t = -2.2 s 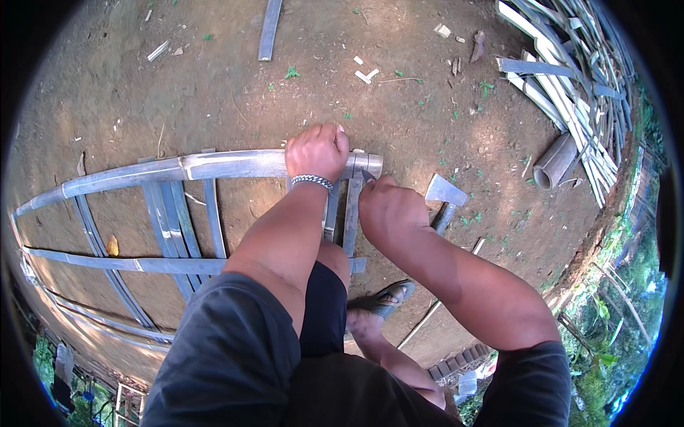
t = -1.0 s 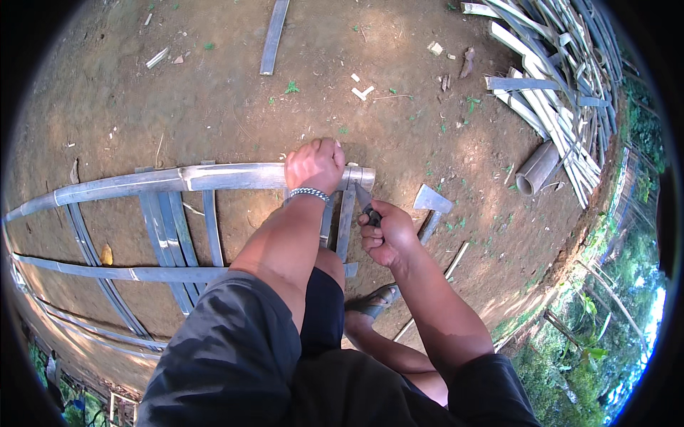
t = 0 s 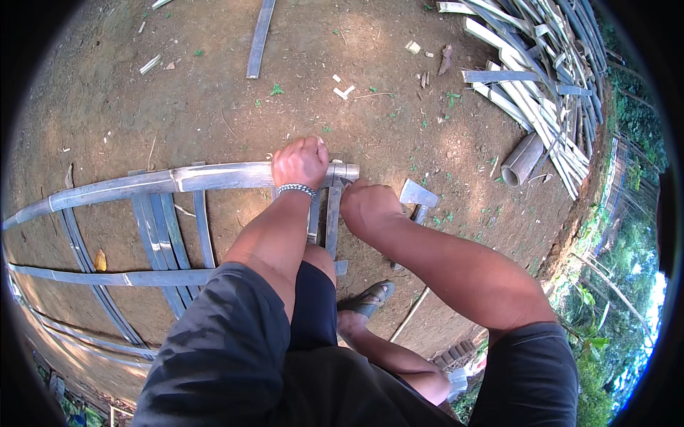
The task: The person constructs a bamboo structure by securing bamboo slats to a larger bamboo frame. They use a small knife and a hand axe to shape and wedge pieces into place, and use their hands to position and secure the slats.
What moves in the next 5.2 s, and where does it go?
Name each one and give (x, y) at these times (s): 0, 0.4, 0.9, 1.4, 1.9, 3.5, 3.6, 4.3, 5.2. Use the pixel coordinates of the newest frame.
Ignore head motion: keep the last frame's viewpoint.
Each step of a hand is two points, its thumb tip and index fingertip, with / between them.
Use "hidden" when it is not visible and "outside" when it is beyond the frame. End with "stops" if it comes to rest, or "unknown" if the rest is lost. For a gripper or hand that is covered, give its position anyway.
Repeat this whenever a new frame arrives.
small knife with black handle: (346, 184) (352, 207) (350, 191) (349, 185) (347, 184) (390, 241) stops
left hand: (318, 144)/(311, 150) (321, 143)/(313, 151) (319, 142)/(312, 149) (315, 142)/(310, 150) (316, 142)/(309, 150) (312, 156)/(303, 127) (311, 157)/(303, 127) (313, 153)/(307, 123) (329, 170)/(331, 161)
right hand: (358, 209)/(359, 205) (348, 202)/(339, 200) (348, 197)/(345, 202) (350, 204)/(352, 199) (348, 206)/(349, 197) (330, 165)/(335, 153) (326, 162)/(330, 150) (311, 155)/(314, 150) (346, 169)/(348, 167)

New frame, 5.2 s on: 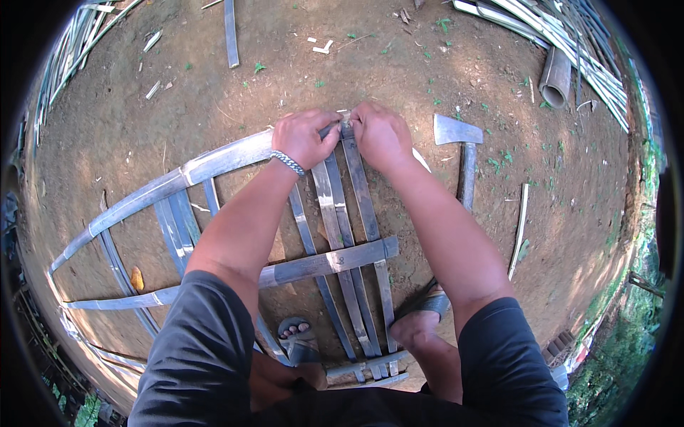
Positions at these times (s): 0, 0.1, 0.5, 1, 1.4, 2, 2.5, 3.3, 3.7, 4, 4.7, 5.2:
hand axe: (466, 160) (466, 160) (466, 160) (464, 148) (472, 156) (373, 152) (375, 152) (381, 154) (381, 151) (404, 154) (380, 146) (394, 147)
left hand: (337, 127)/(337, 119) (338, 129)/(338, 119) (344, 126)/(342, 118) (345, 127)/(335, 128) (347, 126)/(339, 127) (344, 128)/(341, 127) (345, 127)/(341, 126) (301, 110)/(297, 108) (305, 112)/(301, 112) stops
right hand: (356, 121)/(358, 119) (355, 122)/(357, 119) (356, 123)/(358, 125) (440, 165)/(463, 146) (466, 180)/(484, 165) (373, 188)/(384, 155) (377, 187)/(387, 155) (381, 187)/(389, 157) (380, 183)/(388, 154) (385, 185)/(395, 155) (378, 179)/(388, 148) (382, 180)/(391, 149)

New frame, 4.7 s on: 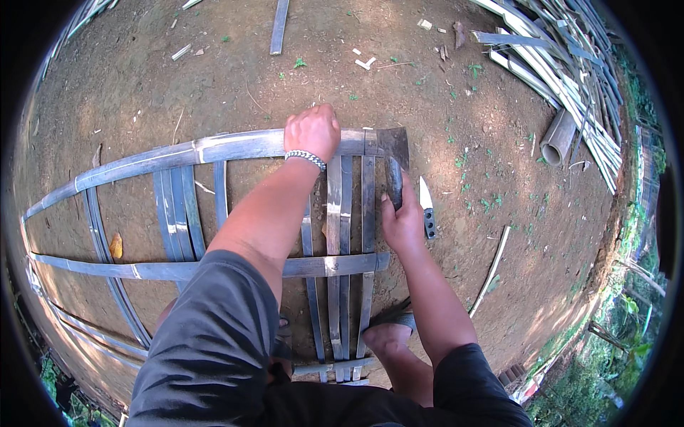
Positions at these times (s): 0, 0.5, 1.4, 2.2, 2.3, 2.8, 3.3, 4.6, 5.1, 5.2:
hand axe: (393, 169) (406, 173) (473, 200) (470, 215) stops
long flat bamboo slat: (182, 271) (182, 271) (182, 271) (224, 298) (225, 299) (228, 302) (230, 300) (227, 293) stops
left hand: (330, 119)/(328, 118) (331, 118)/(327, 118) (333, 110)/(327, 106) (341, 271)/(342, 246) (344, 269)/(343, 246) (345, 274)/(342, 255) (346, 270)/(342, 248) stops
right hand: (385, 199)/(400, 172) (388, 200)/(403, 174) (451, 230)/(470, 209) (378, 266)/(376, 242) (377, 265)/(377, 242) (377, 271)/(377, 247) (377, 266)/(377, 241) (363, 259)/(368, 249) stops

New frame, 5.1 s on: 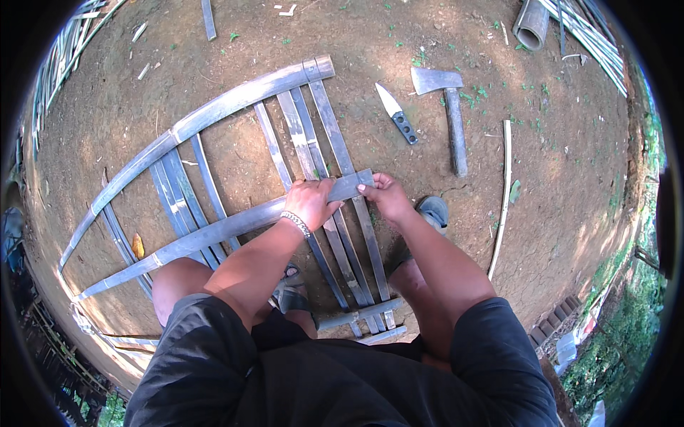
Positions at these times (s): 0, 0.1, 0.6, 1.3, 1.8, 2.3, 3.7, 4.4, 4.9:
small knife with black handle: (397, 114) (397, 114) (397, 114) (395, 115) (386, 182) (373, 201) (369, 193) stops
left hand: (340, 205)/(331, 181) (339, 205)/(331, 181) (330, 167)/(324, 168) (330, 167)/(324, 167) (331, 167)/(326, 168) (333, 167)/(327, 168) (335, 168)/(332, 168) stops
right hand: (357, 188)/(360, 182) (357, 188)/(360, 183) (355, 188)/(359, 181) (394, 142)/(408, 121) (391, 191)/(389, 171) (382, 221)/(378, 205) (385, 213)/(387, 206) (385, 209)/(382, 200) (380, 205)/(379, 200)

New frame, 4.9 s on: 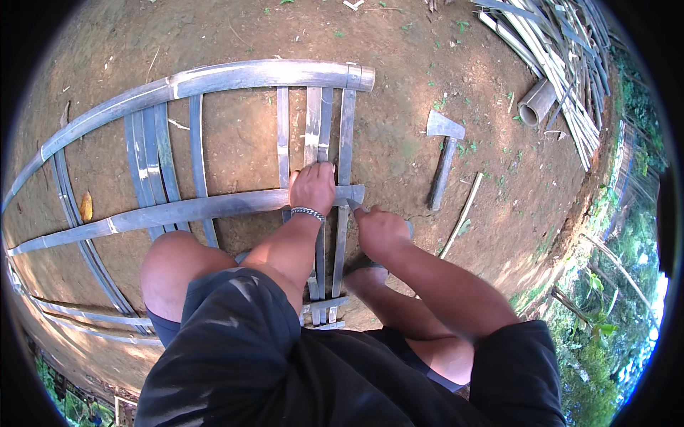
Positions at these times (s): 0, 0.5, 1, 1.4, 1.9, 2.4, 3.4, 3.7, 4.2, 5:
small knife with black handle: (356, 207) (358, 217) (353, 218) (358, 219) (358, 215) (369, 212) (413, 174) stops
left hand: (331, 170)/(328, 170) (329, 172)/(327, 171) (330, 168)/(327, 170) (328, 168)/(324, 171) (327, 169)/(323, 171) (326, 167)/(321, 168) (316, 158)/(338, 167) (325, 177)/(335, 184) (331, 206)/(330, 197) (337, 196)/(335, 190)
right hand: (363, 219)/(360, 213) (357, 219)/(356, 212) (355, 218)/(351, 213) (358, 215)/(351, 212) (355, 215)/(351, 211) (372, 209)/(367, 210) (338, 202)/(343, 186) (333, 213)/(332, 208) (346, 204)/(346, 203) (345, 197)/(347, 196)

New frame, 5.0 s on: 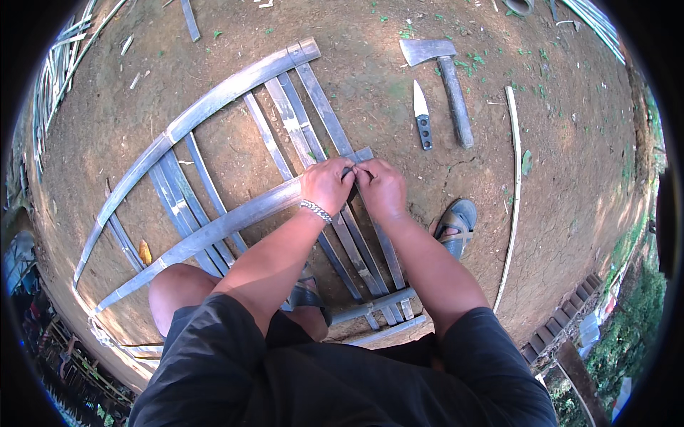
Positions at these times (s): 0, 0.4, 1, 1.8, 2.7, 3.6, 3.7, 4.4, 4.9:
hand axe: (449, 82) (449, 82) (449, 79) (387, 197) (384, 195) (385, 194) (386, 193) (391, 189) (391, 187)
left hand: (351, 172)/(348, 166) (352, 172)/(350, 171) (350, 172)/(349, 175) (352, 172)/(351, 175) (351, 173)/(348, 176) (351, 176)/(349, 178) (351, 176)/(349, 178) (352, 176)/(349, 178) (311, 151)/(307, 148)
right hand: (359, 169)/(361, 167) (364, 171)/(365, 165) (454, 121)/(470, 108) (404, 230)/(411, 210) (402, 223)/(406, 203) (408, 224)/(408, 205) (408, 226)/(409, 206) (409, 222)/(413, 203) (406, 219)/(411, 202)

